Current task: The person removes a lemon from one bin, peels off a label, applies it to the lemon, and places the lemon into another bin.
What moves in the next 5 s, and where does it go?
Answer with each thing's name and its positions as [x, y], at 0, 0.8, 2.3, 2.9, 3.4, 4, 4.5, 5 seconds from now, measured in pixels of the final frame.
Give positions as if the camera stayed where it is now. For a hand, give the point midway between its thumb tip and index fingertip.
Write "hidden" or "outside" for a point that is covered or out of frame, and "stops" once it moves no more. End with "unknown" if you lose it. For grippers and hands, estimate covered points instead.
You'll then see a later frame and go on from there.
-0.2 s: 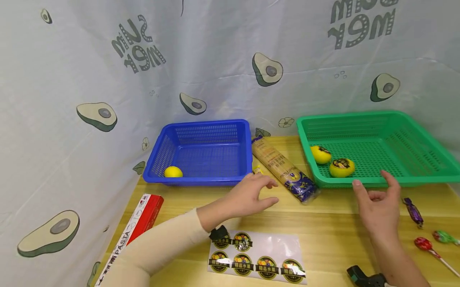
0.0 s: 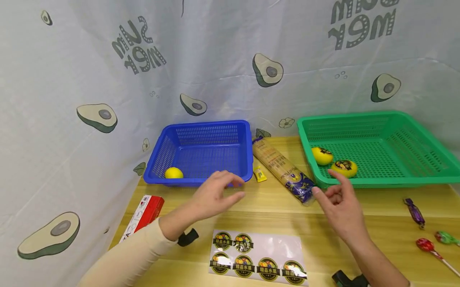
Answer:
yellow lemon: [174, 174] [174, 173] [181, 160] [228, 214] [263, 211] [267, 210] stops
round black and gold label: [243, 243] [243, 243] [243, 243] [243, 243] [243, 243] [243, 243] [243, 243] [265, 241]
white sheet of labels: [259, 257] [259, 257] [259, 257] [259, 257] [259, 257] [267, 258] [279, 256] [280, 256]
left hand: [252, 189] [187, 167] [196, 161] [243, 215] [278, 214] [273, 213] [267, 246] [268, 247]
right hand: [331, 178] [254, 166] [253, 167] [262, 165] [293, 202] [289, 246] [284, 245] [275, 245]

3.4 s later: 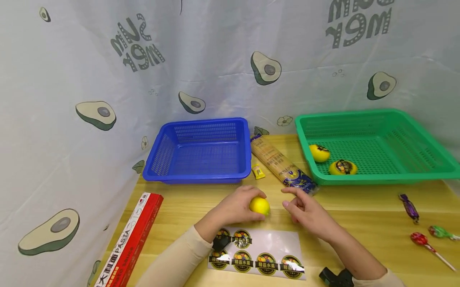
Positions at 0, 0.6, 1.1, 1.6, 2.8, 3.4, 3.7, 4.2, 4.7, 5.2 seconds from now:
round black and gold label: [242, 239] [242, 239] [242, 239] [261, 236] [263, 218] [268, 223] [267, 214] [264, 201] stops
white sheet of labels: [257, 254] [264, 252] [275, 251] stops
left hand: [275, 210] [270, 209] [264, 241] [265, 243] [270, 230] [273, 229] [270, 218] [265, 205] [264, 209] [264, 210]
right hand: [290, 198] [286, 241] [280, 241] [272, 240] [279, 218] [279, 221] [282, 214] [278, 198] stops

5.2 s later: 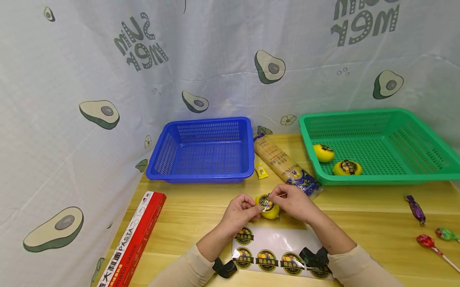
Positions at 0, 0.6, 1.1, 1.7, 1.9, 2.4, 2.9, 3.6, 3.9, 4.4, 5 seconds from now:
yellow lemon: [268, 207] [268, 207] [270, 206] [277, 189] [278, 191] [273, 192] [264, 201] [267, 203] [274, 205] [272, 194] [270, 194]
round black and gold label: [266, 203] [266, 203] [269, 205] [277, 190] [278, 191] [275, 192] [263, 205] [266, 209] [274, 208] [273, 196] [271, 198]
left hand: [267, 210] [267, 209] [271, 205] [284, 190] [285, 193] [284, 194] [284, 198] [271, 197] [281, 200] [280, 192] [277, 193]
right hand: [279, 200] [278, 201] [279, 195] [282, 186] [281, 188] [286, 182] [276, 191] [276, 193] [280, 187] [276, 189] [283, 186]

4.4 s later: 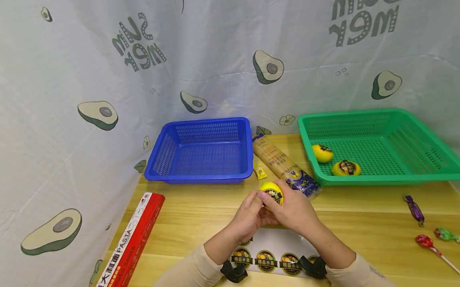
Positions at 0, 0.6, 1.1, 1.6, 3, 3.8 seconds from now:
yellow lemon: [271, 195] [268, 195] [269, 195] [264, 189] [287, 176] [331, 155]
round black and gold label: [272, 196] [270, 198] [270, 195] [264, 188] [288, 176] [335, 156]
left hand: [278, 193] [276, 194] [272, 186] [267, 183] [298, 177] [341, 156]
right hand: [274, 190] [282, 187] [285, 182] [326, 187] [392, 171] [392, 170]

